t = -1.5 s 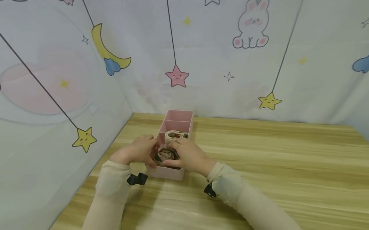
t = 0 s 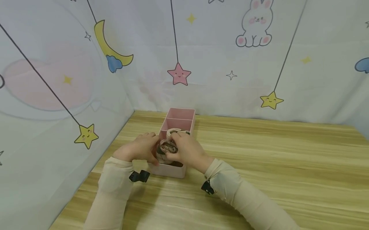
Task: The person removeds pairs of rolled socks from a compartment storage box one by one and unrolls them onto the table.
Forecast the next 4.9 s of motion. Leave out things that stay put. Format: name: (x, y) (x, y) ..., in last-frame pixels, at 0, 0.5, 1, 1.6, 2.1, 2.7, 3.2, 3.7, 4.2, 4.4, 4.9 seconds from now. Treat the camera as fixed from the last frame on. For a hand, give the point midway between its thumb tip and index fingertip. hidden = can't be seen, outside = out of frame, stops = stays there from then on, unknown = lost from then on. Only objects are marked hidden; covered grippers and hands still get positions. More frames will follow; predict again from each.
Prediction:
tan argyle sock: (167, 150) (170, 146) (181, 141) (197, 143) (202, 153) (208, 160) (217, 160) stops
tan argyle sock: (169, 148) (173, 143) (185, 138) (201, 142) (208, 151) (211, 160) (219, 162) (220, 163) (216, 165) stops
left hand: (157, 155) (159, 152) (160, 152) (173, 149) (186, 150) (199, 159) (208, 163) (210, 160) (206, 159) (205, 159) (207, 169)
right hand: (166, 147) (172, 141) (185, 136) (200, 139) (207, 149) (212, 154) (219, 151) (217, 154) (214, 161) stops

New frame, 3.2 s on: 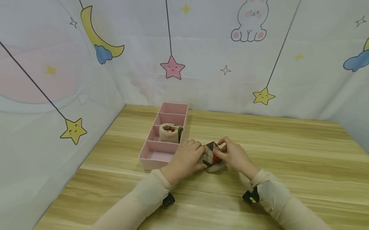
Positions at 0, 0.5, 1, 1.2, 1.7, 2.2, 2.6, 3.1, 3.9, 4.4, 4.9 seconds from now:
tan argyle sock: (213, 157) (214, 158) (209, 160) (208, 161) (208, 160) (205, 160) (205, 160) (206, 158) stops
tan argyle sock: (213, 158) (214, 159) (209, 161) (208, 162) (208, 161) (205, 161) (205, 161) (206, 159) stops
left hand: (202, 159) (203, 156) (199, 155) (198, 155) (200, 165) (200, 170) (200, 171) (200, 174) stops
right hand: (212, 147) (211, 150) (207, 157) (207, 160) (207, 159) (207, 159) (206, 159) (207, 151) (206, 146) (205, 150) (210, 143)

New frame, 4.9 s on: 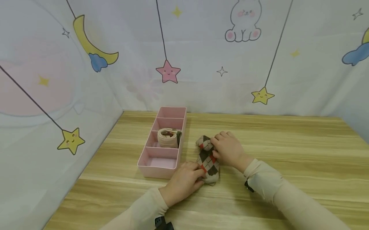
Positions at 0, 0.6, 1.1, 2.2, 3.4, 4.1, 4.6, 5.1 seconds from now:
right hand: (209, 146) (210, 139) (209, 139) (207, 144) (207, 133) (207, 132) (206, 136) (209, 135)

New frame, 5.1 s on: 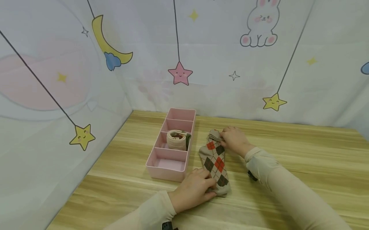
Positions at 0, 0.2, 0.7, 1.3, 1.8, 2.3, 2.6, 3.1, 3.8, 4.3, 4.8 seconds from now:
tan argyle sock: (214, 161) (214, 161) (215, 158) (215, 157) (215, 157) (215, 156) (216, 156) (215, 156) (216, 152) (220, 149) (231, 150)
tan argyle sock: (213, 161) (213, 160) (213, 158) (213, 156) (214, 156) hidden hidden hidden (221, 157) stops
left hand: (211, 191) (211, 190) (210, 189) (210, 189) (210, 189) (211, 188) (210, 188) (209, 187) (210, 182) (213, 178) (225, 180)
right hand: (218, 139) (220, 137) (221, 130) (223, 127) (224, 128) (224, 124) (223, 127) (222, 131) (220, 126) (224, 120) (234, 120)

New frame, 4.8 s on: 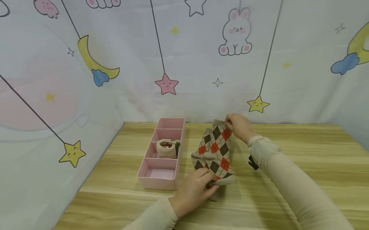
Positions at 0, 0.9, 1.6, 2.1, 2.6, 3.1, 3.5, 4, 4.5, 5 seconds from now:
tan argyle sock: (216, 153) (230, 159) (228, 162) (229, 164) (238, 176) stops
left hand: (214, 182) (230, 193) (228, 201) (228, 198) (216, 188) (182, 167) (164, 164) (152, 167) (147, 168) (148, 168)
right hand: (221, 124) (232, 133) (231, 138) (230, 135) (231, 129) (218, 127) (206, 129) (188, 134) (169, 141) (164, 148)

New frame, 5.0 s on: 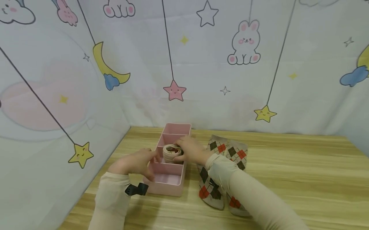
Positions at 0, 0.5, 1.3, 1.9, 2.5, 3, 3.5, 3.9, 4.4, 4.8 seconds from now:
rolled cream socks with dark diamonds: (172, 153) (171, 153) (176, 145) (189, 140) (218, 144) (234, 150) (250, 164) (260, 176) (268, 183) (276, 183)
left hand: (155, 172) (155, 172) (156, 170) (167, 160) (189, 159) (204, 164) (222, 174) (237, 179) (250, 186) (258, 187)
right hand: (171, 152) (171, 151) (175, 142) (186, 136) (211, 140) (228, 147) (244, 160) (253, 170) (262, 176) (267, 177)

